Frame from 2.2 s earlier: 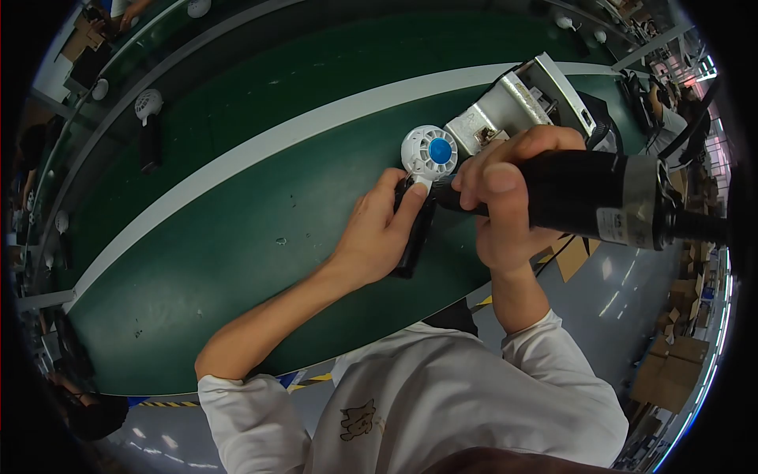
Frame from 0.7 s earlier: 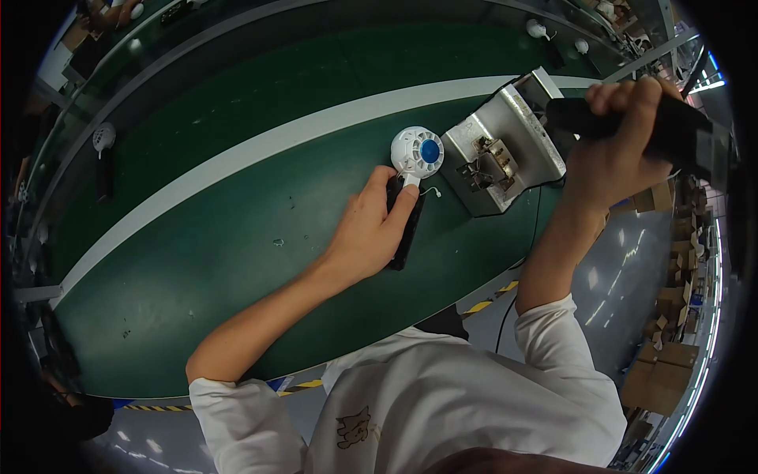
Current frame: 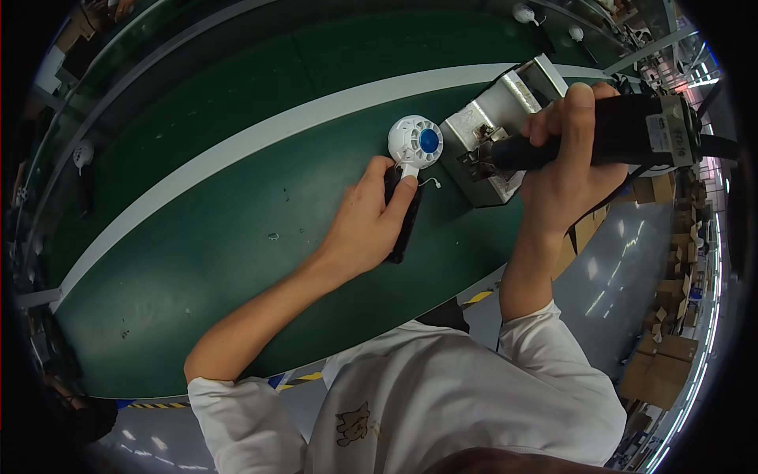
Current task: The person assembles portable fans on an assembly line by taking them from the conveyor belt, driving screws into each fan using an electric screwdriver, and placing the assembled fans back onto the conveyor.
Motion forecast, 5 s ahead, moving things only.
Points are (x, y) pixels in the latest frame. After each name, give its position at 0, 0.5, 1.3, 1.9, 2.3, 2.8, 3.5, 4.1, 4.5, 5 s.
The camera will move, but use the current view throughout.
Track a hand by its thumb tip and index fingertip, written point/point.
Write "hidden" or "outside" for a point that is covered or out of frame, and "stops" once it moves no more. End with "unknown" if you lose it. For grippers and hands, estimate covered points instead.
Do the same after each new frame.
black electric screwdriver: (598, 134) (599, 159) (618, 146) (581, 132) (585, 135) (576, 163) (478, 157) (474, 170) (457, 187) (493, 189)
white fan with black handle: (409, 179) (406, 177) (403, 177) (401, 174) (399, 178) (387, 183) (375, 186) (375, 191) (373, 192) (379, 191)
left hand: (409, 181)/(397, 181) (410, 177)/(396, 176) (408, 176)/(394, 177) (407, 173)/(393, 175) (406, 176)/(393, 177) (398, 178)/(383, 178) (389, 184)/(377, 185) (391, 189)/(378, 185) (387, 192)/(377, 186) (393, 192)/(383, 187)
right hand: (574, 87)/(580, 91) (612, 118)/(607, 98) (642, 108)/(638, 89) (577, 83)/(575, 82) (565, 83)/(569, 89) (579, 109)/(579, 91) (441, 118)/(479, 81) (374, 141)/(417, 115) (402, 156)/(443, 126) (428, 150)/(473, 132)

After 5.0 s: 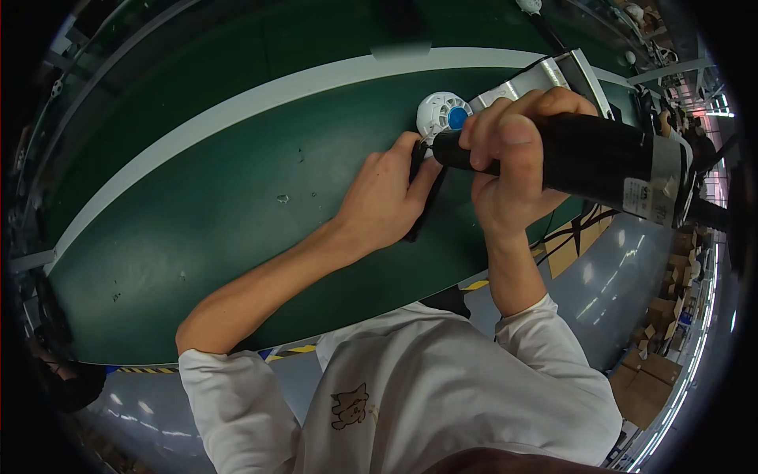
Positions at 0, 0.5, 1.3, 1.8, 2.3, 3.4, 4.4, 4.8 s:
black electric screwdriver: (566, 158) (604, 194) (519, 124) (527, 124) (525, 116) (547, 127) (632, 174) (604, 230)
white fan with black handle: (431, 156) (439, 122) (197, 42) (110, 118) stops
white fan with black handle: (537, 17) (537, 17) (537, 17) (537, 17) outside (440, 19) (443, 131) (437, 135)
left hand: (437, 163)/(423, 158) (440, 124)/(440, 117) (214, 33)/(192, 24) outside (515, 22)/outside (402, 14)/(406, 25) (447, 125)/(450, 125) (440, 129)/(442, 131)
right hand: (515, 112)/(548, 106) (604, 166)/(615, 133) (461, 139)/(494, 102) (477, 138)/(515, 98) (474, 130)/(509, 91) (490, 137)/(523, 102) (625, 114)/(619, 112) (660, 240)/(655, 157)

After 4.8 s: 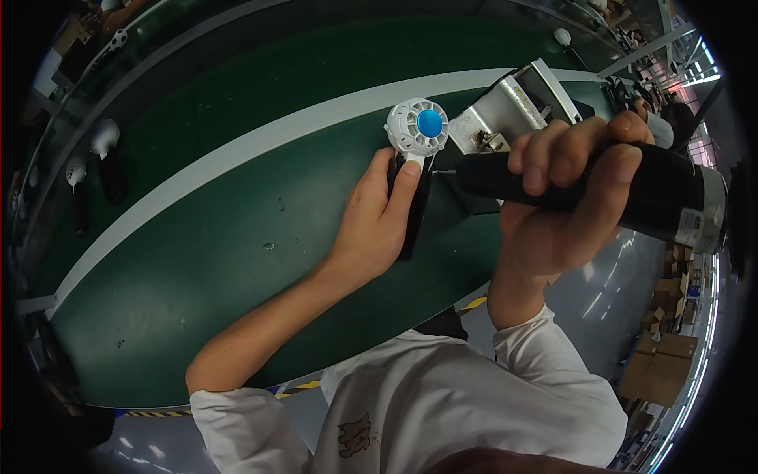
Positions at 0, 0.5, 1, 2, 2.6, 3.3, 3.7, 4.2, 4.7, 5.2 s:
black electric screwdriver: (592, 185) (544, 172) (570, 153) (525, 124) (481, 107) (523, 107) (469, 101) (480, 107) (480, 111) (483, 115)
white fan with black handle: (412, 168) (406, 169) (411, 154) (414, 151) (407, 153) (401, 119) (409, 77) (443, 74) (466, 71) (467, 68)
left hand: (413, 163)/(413, 167) (411, 166)/(411, 167) (411, 156)/(411, 162) (419, 163)/(404, 159) (413, 166)/(405, 167) (389, 127)/(394, 134) (371, 84)/(386, 91) (379, 76)/(404, 84) (401, 81)/(417, 74) (398, 72)/(427, 73)
right hand: (639, 167)/(611, 110) (509, 134)/(524, 113) (607, 126)/(596, 97) (569, 110)/(537, 64) (434, 99)/(455, 87) (524, 93)/(521, 76) (436, 95)/(446, 88) (449, 102)/(455, 99) (449, 105)/(456, 101) (452, 109)/(459, 105)

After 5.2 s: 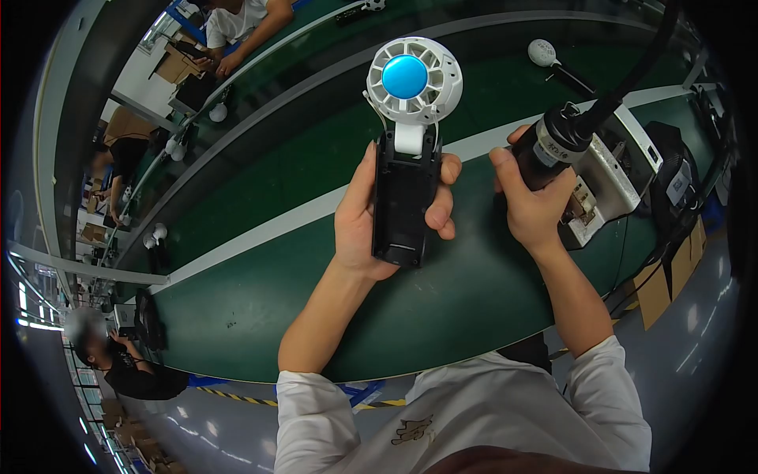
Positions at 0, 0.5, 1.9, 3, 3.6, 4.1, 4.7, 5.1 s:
black electric screwdriver: (546, 152) (546, 152) (544, 170) (535, 160) (542, 158) (638, 197) (608, 215) (597, 200)
white fan with black handle: (409, 142) (396, 145) (382, 125) (241, 179) stops
white fan with black handle: (555, 65) (555, 65) (555, 65) (431, 81) (422, 114) (474, 195) (483, 224) (502, 204)
left hand: (369, 142)/(430, 116) (375, 145)/(429, 111) (367, 123)/(383, 116) (438, 97)/(399, 76) (397, 106)/(420, 122) (470, 190)/(481, 196) (477, 226)/(487, 224) (495, 201)/(503, 202)
right hand: (493, 153)/(508, 140) (493, 156)/(507, 142) (493, 169)/(510, 154) (495, 164)/(514, 148) (497, 163)/(516, 151) (639, 159)/(638, 126) (598, 168)/(611, 162) (644, 192)/(621, 147)

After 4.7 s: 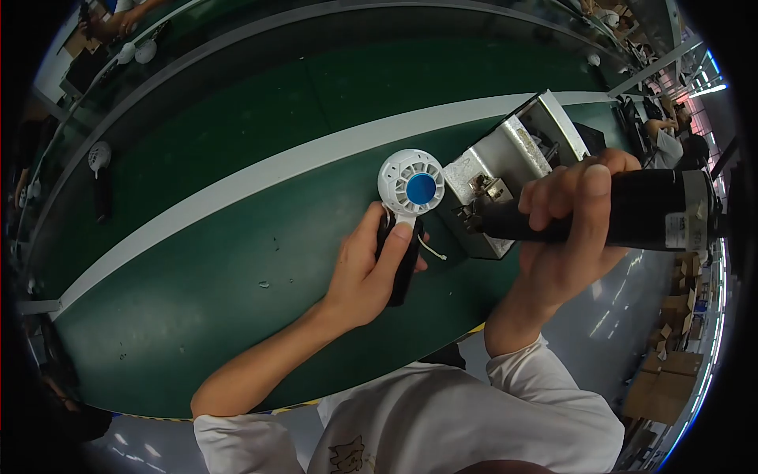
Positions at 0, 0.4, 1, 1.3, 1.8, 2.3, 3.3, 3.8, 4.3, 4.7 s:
black electric screwdriver: (598, 212) (568, 195) (509, 187) (513, 217) (572, 185) (564, 189) (510, 188) (521, 194) (513, 196) (512, 194)
white fan with black handle: (405, 219) (421, 197) (425, 196) (419, 204) (421, 204) (432, 198) stops
left hand: (406, 223)/(412, 220) (420, 194)/(424, 194) (419, 190)/(419, 194) (414, 201)/(413, 204) (420, 205)/(415, 207) (426, 204)/(417, 205) (425, 206)/(414, 202) (424, 209)/(414, 201) (420, 203)/(413, 202) (418, 206)/(412, 202)
right hand: (599, 164)/(596, 159) (622, 190)/(601, 144) (498, 182)/(509, 161) (516, 225)/(512, 176) (579, 149)/(577, 130) (599, 151)/(574, 134) (569, 165)/(529, 113) (583, 176)/(543, 123) (562, 177)/(531, 119) (561, 169)/(528, 117)

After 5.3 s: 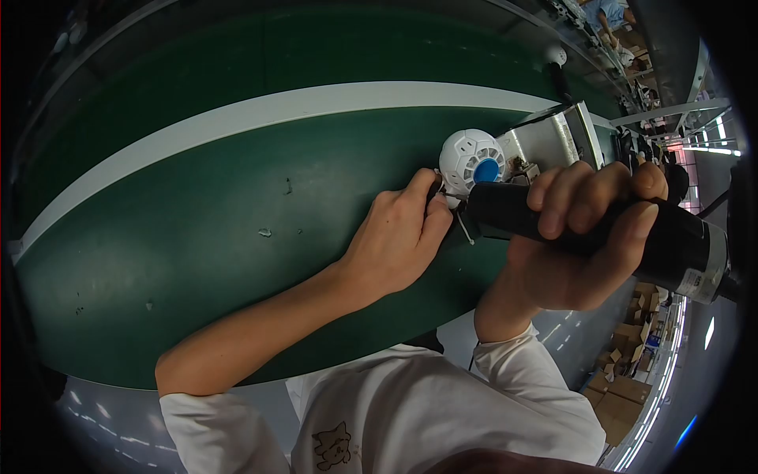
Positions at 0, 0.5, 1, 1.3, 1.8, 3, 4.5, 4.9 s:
black electric screwdriver: (599, 230) (602, 233) (593, 246) (570, 261) (515, 245) (530, 128) (537, 143) (536, 141)
white fan with black handle: (456, 192) (458, 194) (455, 194) (447, 195) (436, 195) (218, 28) hidden hidden
left hand: (442, 202)/(434, 195) (440, 200)/(433, 195) (443, 204)/(436, 197) (448, 211)/(431, 201) (444, 210)/(422, 208) (235, 23)/(211, 7) unknown
right hand: (654, 223)/(644, 151) (660, 240)/(652, 165) (625, 249)/(624, 175) (549, 259)/(582, 168) (485, 222)/(520, 188) (483, 125)/(494, 106) (488, 131)/(496, 119) (488, 130)/(498, 118)

